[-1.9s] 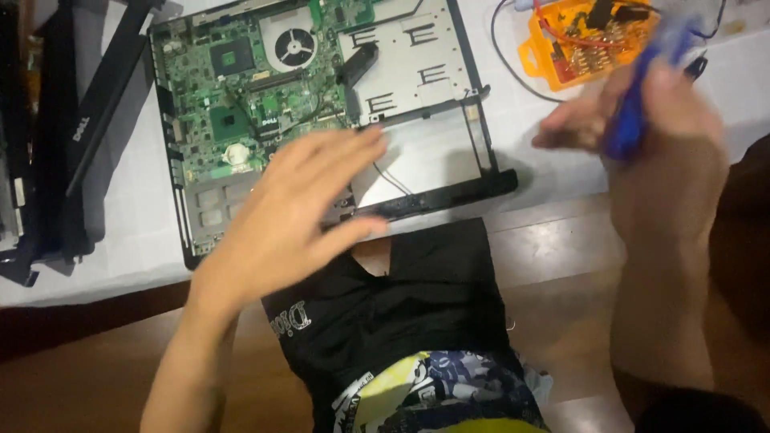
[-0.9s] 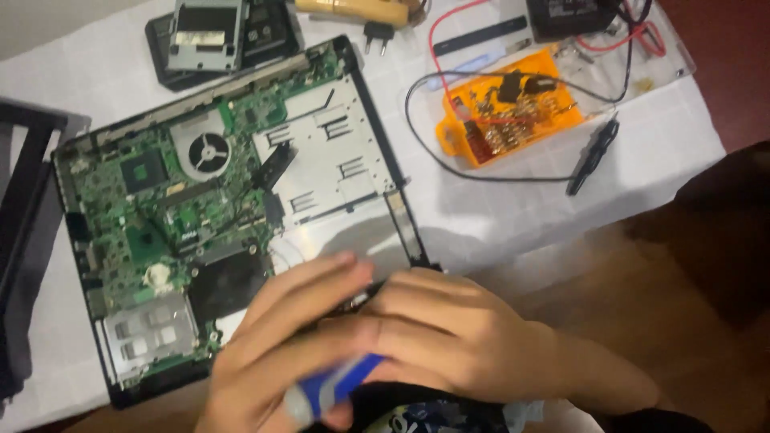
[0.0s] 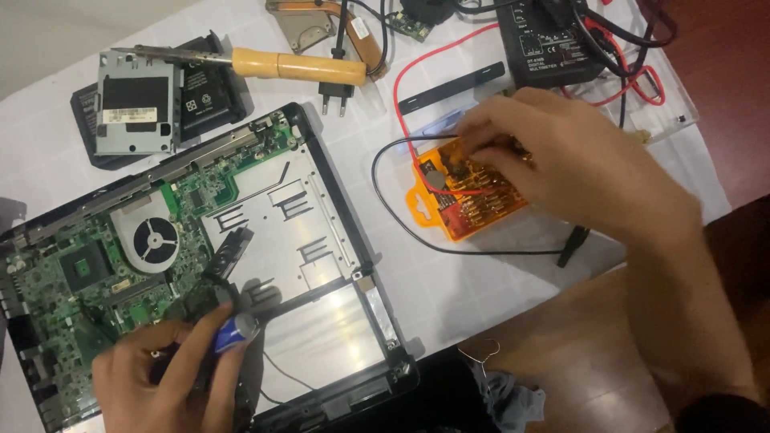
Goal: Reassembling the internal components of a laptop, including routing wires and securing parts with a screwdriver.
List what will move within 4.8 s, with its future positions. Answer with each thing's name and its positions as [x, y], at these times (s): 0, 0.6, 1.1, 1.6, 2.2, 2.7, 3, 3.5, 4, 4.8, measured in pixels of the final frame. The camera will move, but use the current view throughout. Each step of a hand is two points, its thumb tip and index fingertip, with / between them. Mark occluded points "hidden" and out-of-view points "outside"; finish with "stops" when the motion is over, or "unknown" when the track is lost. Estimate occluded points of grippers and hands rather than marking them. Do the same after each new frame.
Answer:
blue and grey screwdriver: [219, 338] [219, 344] [224, 347] [226, 353] [232, 356] [235, 358] [235, 359] [239, 362] [235, 362] outside
left hand: [247, 342]/[223, 311] [244, 350]/[232, 314] [251, 346]/[232, 317] [254, 344]/[235, 317] [260, 347]/[241, 324] [258, 348]/[240, 325] [260, 351]/[240, 325] [262, 354]/[241, 329] [264, 356]/[247, 329] [272, 408]/[256, 384]
right hand: [486, 155]/[466, 140] [473, 162]/[449, 154] [471, 175]/[449, 150] [477, 160]/[455, 148] [469, 157]/[455, 140] [468, 161]/[457, 144] [460, 154]/[463, 147] [463, 153]/[463, 143] [475, 161]/[453, 140] [390, 345]/[398, 333]

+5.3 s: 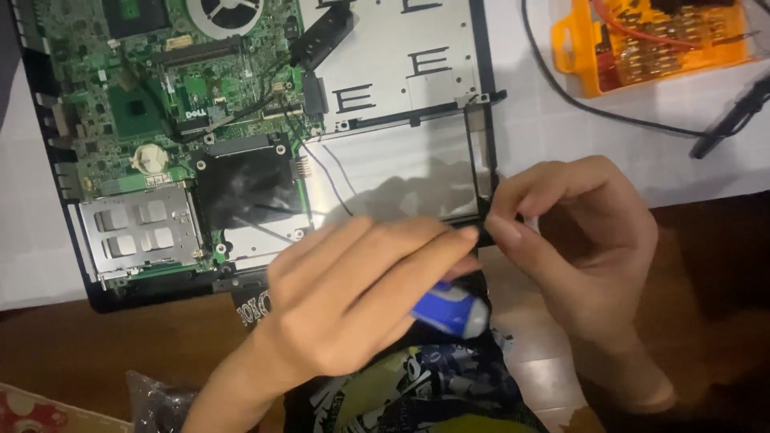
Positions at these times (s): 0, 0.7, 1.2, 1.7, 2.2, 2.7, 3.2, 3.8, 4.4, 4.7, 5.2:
blue and grey screwdriver: [423, 301] [431, 322] [395, 324] [361, 259] [385, 275] [382, 279] [383, 279] stops
left hand: [474, 261]/[464, 236] [423, 257]/[470, 243] [387, 262]/[438, 255] [402, 229]/[408, 214] [437, 248]/[419, 240] [433, 246]/[416, 241] [435, 250]/[416, 240] [437, 252]/[418, 241] [437, 247]/[423, 237] stops
right hand: [493, 223]/[529, 220] [495, 226]/[533, 232] [482, 240]/[528, 221] [524, 227]/[531, 215] [505, 244]/[505, 225] [500, 249]/[490, 256] [536, 245]/[496, 232] [539, 236]/[507, 218] [549, 239]/[495, 226] [543, 249]/[495, 244] [504, 260]/[493, 254]

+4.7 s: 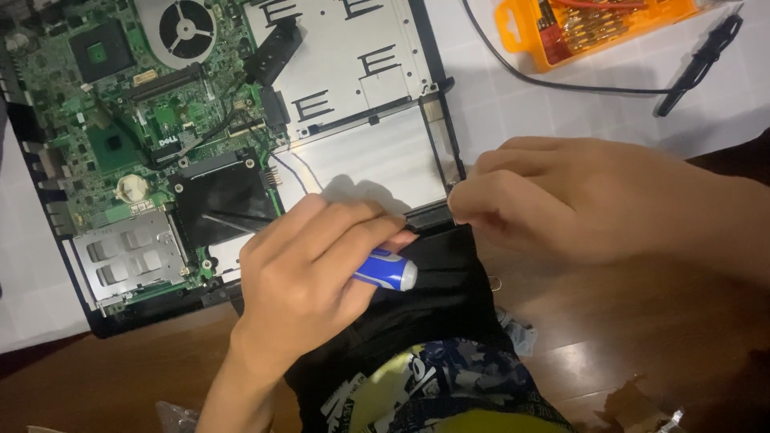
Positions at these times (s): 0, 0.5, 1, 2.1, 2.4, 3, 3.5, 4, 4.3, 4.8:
blue and grey screwdriver: [365, 266] [364, 267] [363, 268] [365, 265] [366, 264] [365, 267] [367, 267] [368, 267] [369, 268] [390, 309]
left hand: [408, 230]/[395, 226] [409, 229]/[394, 225] [405, 233]/[397, 226] [410, 232]/[397, 224] [417, 236]/[399, 221] [414, 235]/[398, 224] [414, 236]/[398, 224] [414, 236]/[397, 223] [413, 235]/[399, 223] [431, 267]/[434, 224]
right hand: [521, 224]/[474, 225] [482, 238]/[472, 235] [483, 258]/[474, 260] [505, 218]/[505, 202] [484, 244]/[493, 206] [493, 236]/[488, 211] [481, 232]/[491, 211] [491, 229]/[500, 220] [484, 209]/[481, 207] [452, 244]/[455, 184]

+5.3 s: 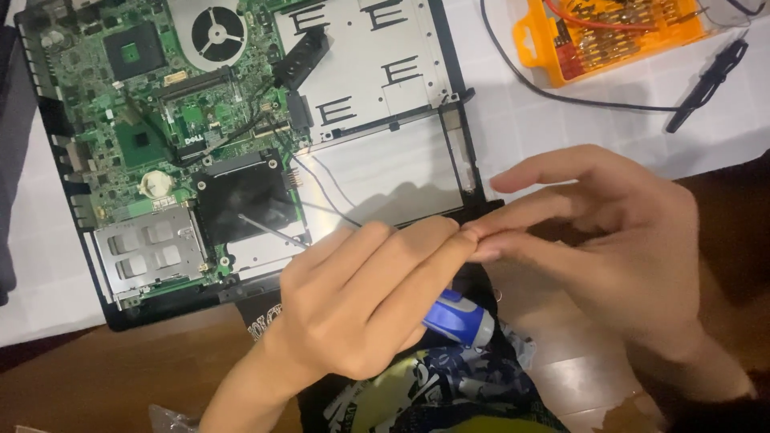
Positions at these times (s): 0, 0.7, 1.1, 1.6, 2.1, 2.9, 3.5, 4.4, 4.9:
blue and grey screwdriver: [433, 309] [353, 247] [361, 266] [373, 265] [325, 260] [354, 270] [403, 259] [332, 315] [316, 308]
left hand: [448, 246]/[459, 237] [388, 204]/[381, 189] [403, 233]/[395, 220] [385, 231]/[402, 223] [374, 228]/[374, 216] [398, 244]/[389, 225] [407, 246]/[401, 236] [378, 355]/[380, 286] [346, 313]/[371, 281]
right hand: [475, 251]/[492, 193] [563, 158]/[591, 140] [448, 265]/[473, 228] [450, 287]/[463, 236] [469, 240]/[452, 214] [490, 226]/[446, 207] [467, 226]/[463, 222] [467, 237]/[443, 212] [462, 234]/[442, 217]

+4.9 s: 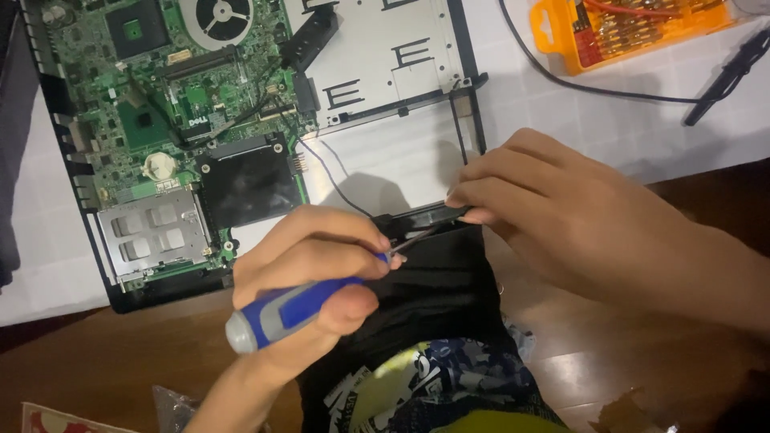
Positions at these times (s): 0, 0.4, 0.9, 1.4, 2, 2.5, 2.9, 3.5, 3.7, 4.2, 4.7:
blue and grey screwdriver: [327, 295] [320, 285] [310, 278] [295, 287] [279, 291] [280, 317] [309, 360] [314, 329] [304, 329] [241, 352] [322, 227]
left hand: [359, 301]/[383, 269] [355, 276]/[376, 270] [346, 268]/[368, 267] [313, 266]/[350, 273] [266, 279]/[338, 272] [309, 294]/[351, 289] [328, 359]/[366, 318] [344, 311]/[374, 293] [325, 311]/[367, 296] [216, 368]/[302, 326] [401, 205]/[393, 165]
right hand: [475, 224]/[455, 206] [486, 231]/[461, 211] [495, 216]/[491, 216] [503, 224]/[471, 213] [495, 233]/[473, 209] [479, 235]/[467, 218] [485, 236]/[459, 214] [492, 257]/[461, 223] [481, 241]/[466, 227] [479, 223]/[465, 214] [417, 174]/[401, 169]

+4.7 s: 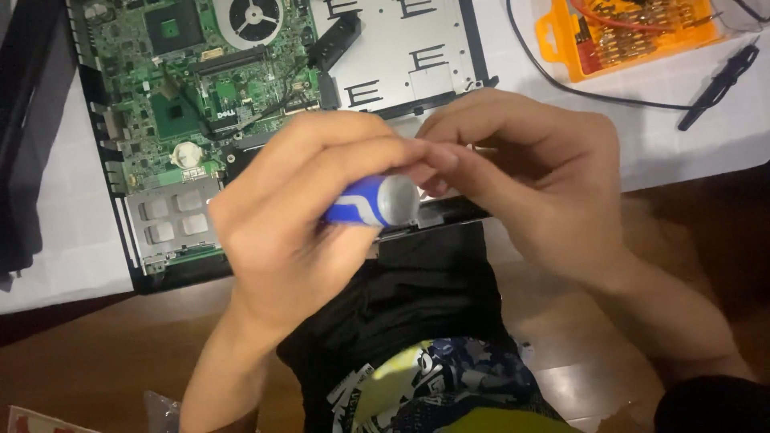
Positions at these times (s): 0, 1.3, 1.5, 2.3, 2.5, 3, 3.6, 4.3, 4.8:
blue and grey screwdriver: [349, 202] [310, 194] [339, 233] [364, 272] [238, 315] [294, 304] [333, 321] [312, 310] [250, 269]
left hand: [421, 183]/[413, 149] [369, 162]/[364, 144] [382, 211]/[380, 202] [383, 252]/[388, 227] [322, 247]/[284, 256] [364, 331]/[349, 277] [375, 364]/[361, 318] [371, 319]/[367, 297] [320, 254]/[318, 268]
right hand: [432, 161]/[417, 157] [501, 127]/[492, 121] [461, 195]/[457, 175] [434, 238]/[452, 209] [435, 240]/[454, 207] [467, 224]/[459, 198] stops

